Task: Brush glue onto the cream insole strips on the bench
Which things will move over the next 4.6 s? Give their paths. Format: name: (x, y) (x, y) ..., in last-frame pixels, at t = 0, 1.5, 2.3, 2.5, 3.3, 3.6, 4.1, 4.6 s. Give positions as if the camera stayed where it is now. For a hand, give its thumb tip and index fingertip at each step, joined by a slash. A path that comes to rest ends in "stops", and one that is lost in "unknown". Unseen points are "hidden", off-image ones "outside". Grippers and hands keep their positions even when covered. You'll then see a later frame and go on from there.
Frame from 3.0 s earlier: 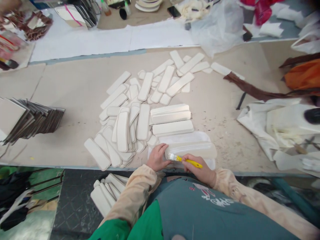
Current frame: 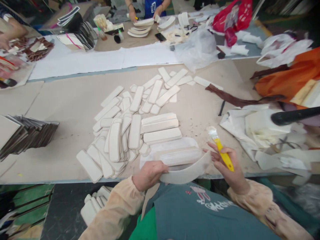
yellow-handled glue brush: (221, 148) (205, 153) (209, 150) (194, 157) (205, 157) (211, 154) (198, 152) (190, 151)
beige insole base strip: (178, 157) (178, 158) (178, 158) (174, 157) (179, 157) (184, 158) hidden hidden
cream insole strip: (186, 173) (178, 157) (178, 157) (174, 157) (179, 157) (184, 157) (172, 153) (165, 151)
left hand: (162, 171)/(169, 174) (157, 159)/(154, 154) (158, 158)/(155, 154) (158, 158)/(156, 154) (158, 158)/(156, 156) (165, 160)/(163, 159) (147, 137)/(146, 132) (144, 142)/(144, 138)
right hand: (215, 161)/(223, 154) (198, 157)/(202, 156) (203, 155)/(204, 155) (193, 164)/(191, 162) (202, 166)/(202, 161) (204, 164)/(207, 159) (192, 161)/(198, 157) (183, 160)/(188, 154)

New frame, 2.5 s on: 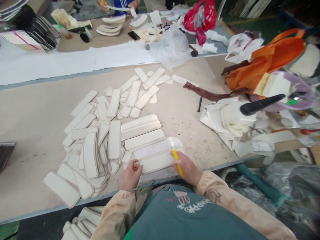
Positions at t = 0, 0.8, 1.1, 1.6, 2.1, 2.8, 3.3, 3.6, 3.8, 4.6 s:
yellow-handled glue brush: (177, 159) (188, 156) (191, 153) (176, 155) (168, 155) (159, 155) (153, 157) (151, 159) (156, 157) (159, 171)
beige insole base strip: (158, 162) (164, 161) (166, 163) hidden hidden hidden hidden hidden hidden hidden
cream insole strip: (158, 161) (163, 160) (167, 160) (152, 159) (147, 158) (134, 158) (128, 167) (91, 176) (67, 183) (76, 178)
left hand: (141, 166)/(138, 161) (141, 166)/(139, 164) (145, 169)/(143, 168) (113, 152)/(113, 145) (115, 155)/(117, 149) (105, 158)/(105, 152) (99, 172)/(100, 164) (69, 183)/(71, 174) (52, 180)/(52, 175) (148, 178)/(141, 157)
right hand: (176, 166)/(174, 165) (186, 166)/(186, 161) (186, 165)/(188, 159) (171, 166)/(177, 161) (163, 166)/(167, 158) (153, 166)/(158, 159) unknown

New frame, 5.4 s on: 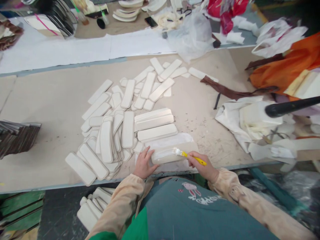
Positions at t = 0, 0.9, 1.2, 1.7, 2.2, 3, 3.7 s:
yellow-handled glue brush: (190, 157) (167, 165) (183, 163) (212, 159) (198, 163) (219, 164) (219, 159)
left hand: (157, 165)/(154, 151) (158, 167)/(155, 151) (157, 166)/(154, 151) (157, 165)/(154, 151) (157, 166)/(154, 151) (144, 141)/(145, 137) (141, 135)/(144, 134)
right hand: (189, 158)/(190, 163) (167, 168)/(168, 173) (182, 165)/(183, 171) (211, 161)/(211, 166) (200, 166)/(201, 172) (217, 169)/(215, 167) (215, 166)/(214, 162)

